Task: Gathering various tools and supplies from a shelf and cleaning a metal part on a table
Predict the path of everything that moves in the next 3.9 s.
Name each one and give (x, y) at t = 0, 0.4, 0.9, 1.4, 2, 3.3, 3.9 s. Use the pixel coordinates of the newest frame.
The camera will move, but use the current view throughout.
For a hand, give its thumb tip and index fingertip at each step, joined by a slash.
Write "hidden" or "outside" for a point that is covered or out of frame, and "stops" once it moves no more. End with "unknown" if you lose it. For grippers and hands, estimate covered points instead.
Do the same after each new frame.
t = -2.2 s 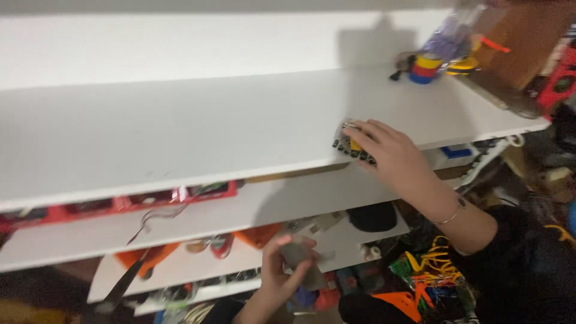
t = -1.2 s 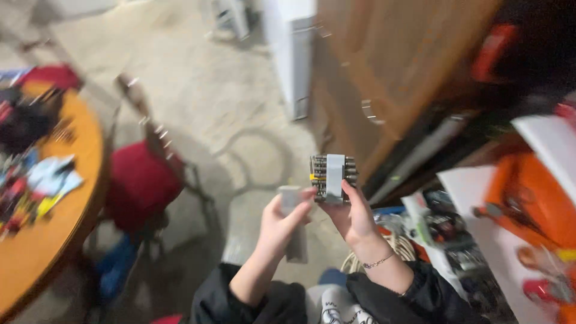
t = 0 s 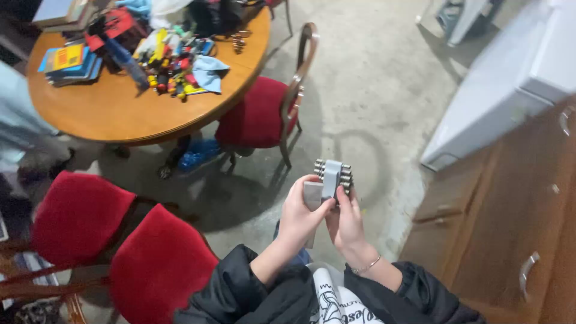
grey screwdriver bit holder with bits: (333, 178) (282, 126) (226, 79) (220, 62) (174, 36) (164, 20) hidden
grey rectangular sharpening stone: (311, 205) (264, 139) (209, 85) (173, 64) (159, 38) (155, 28) hidden
left hand: (332, 202)/(317, 176) (274, 134)/(267, 124) (215, 82)/(213, 77) (181, 50)/(168, 50) (164, 34)/(153, 36) (164, 99)/(163, 92) (268, 135)/(276, 121)
right hand: (341, 187)/(338, 183) (284, 136)/(289, 123) (228, 86)/(232, 81) (224, 53)/(225, 59) (171, 32)/(182, 36) (197, 94)/(200, 89) (295, 182)/(295, 177)

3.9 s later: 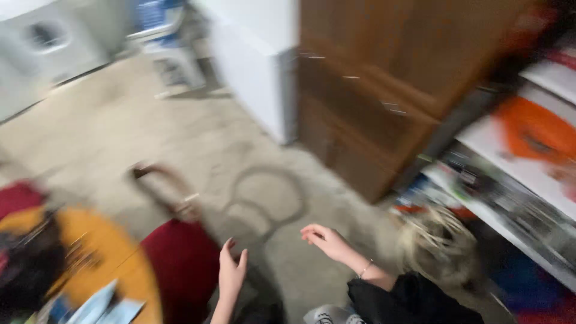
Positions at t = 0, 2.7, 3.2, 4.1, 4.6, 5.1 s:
right hand: (311, 234)/(304, 234) outside outside outside outside unknown

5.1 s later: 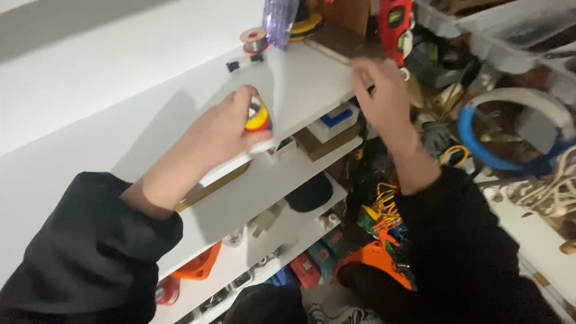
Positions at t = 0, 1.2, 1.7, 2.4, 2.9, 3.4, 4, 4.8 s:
stack of yellow, red and blue tape rolls: (257, 118) (174, 146) (137, 184) (152, 187) (148, 188) (152, 234) outside outside
small white tape roll with orange label: (262, 147) (243, 158) (301, 122) (386, 46) (325, 59) (316, 55) (262, 310) outside
slim metal utility knife: (328, 51) (328, 51) (328, 51) (328, 51) (317, 48) (285, 176) outside outside
left hand: (269, 135)/(254, 102) (197, 150)/(160, 124) (175, 190)/(127, 164) (178, 198)/(144, 164) (174, 200)/(143, 166) (187, 236)/(138, 208) outside outside
right hand: (357, 77)/(351, 66) (233, 164)/(224, 148) (312, 105)/(299, 102) (363, 45)/(377, 34) (319, 70)/(331, 66) (324, 55)/(322, 46) outside/(247, 312) outside

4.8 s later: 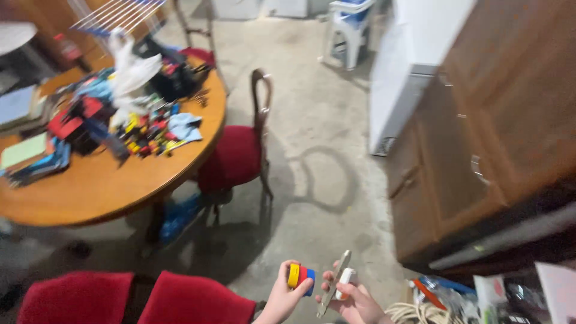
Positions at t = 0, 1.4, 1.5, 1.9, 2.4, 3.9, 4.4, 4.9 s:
stack of yellow, red and blue tape rolls: (301, 279) (211, 149) (204, 136) (190, 108) (190, 111) hidden hidden hidden
small white tape roll with orange label: (346, 283) (237, 125) (225, 122) (208, 124) (199, 115) hidden hidden hidden
slim metal utility knife: (334, 283) (242, 127) (232, 124) (210, 121) (200, 112) hidden hidden hidden
left hand: (310, 281)/(299, 268) (215, 142)/(212, 147) (209, 131)/(204, 135) (197, 111)/(187, 104) (195, 116)/(184, 105) (371, 238)/(400, 229) outside outside
right hand: (338, 286)/(336, 267) (233, 129)/(235, 129) (223, 125)/(226, 126) (206, 129)/(211, 125) (195, 120)/(201, 113) (385, 273)/(370, 269) outside outside

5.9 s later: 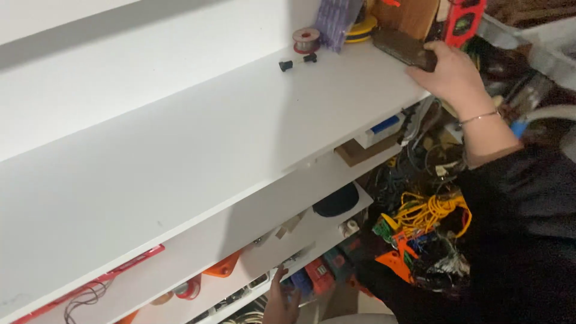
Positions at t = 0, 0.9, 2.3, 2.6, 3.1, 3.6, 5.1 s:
flat oblong metal tin: (404, 49) (301, 110) (205, 78) (116, 232) outside hidden hidden
red spool of solder wire: (306, 41) (306, 41) (269, 67) (213, 173) outside hidden hidden
small black-ended fuse holder: (298, 62) (298, 62) (269, 59) (240, 126) outside hidden hidden
left hand: (297, 292)/(282, 268) (263, 132)/(262, 113) (176, 101)/(174, 81) (123, 250)/(84, 244) outside unknown
right hand: (409, 69)/(428, 45) (327, 72)/(301, 71) (276, 68)/(269, 50) (226, 160)/(220, 142) outside unknown

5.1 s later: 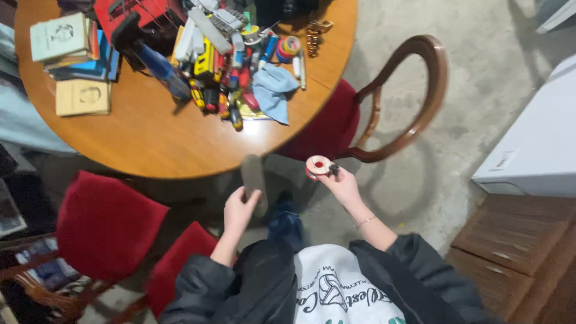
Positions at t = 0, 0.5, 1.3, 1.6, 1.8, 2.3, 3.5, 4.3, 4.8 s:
flat oblong metal tin: (254, 184) (214, 141) (213, 136) (213, 136) hidden hidden hidden hidden hidden
red spool of solder wire: (318, 167) (238, 134) (244, 135) (244, 135) hidden hidden hidden hidden hidden
small black-ended fuse holder: (334, 170) (250, 139) (263, 133) hidden hidden hidden hidden hidden hidden
left hand: (261, 194)/(253, 191) (233, 153)/(213, 152) (245, 158)/(216, 152) (360, 203)/(358, 171) (439, 320)/(458, 296) outside unknown
right hand: (315, 176)/(322, 173) (250, 149)/(246, 130) (321, 162)/(319, 145) (395, 252)/(403, 239) outside outside outside outside unknown

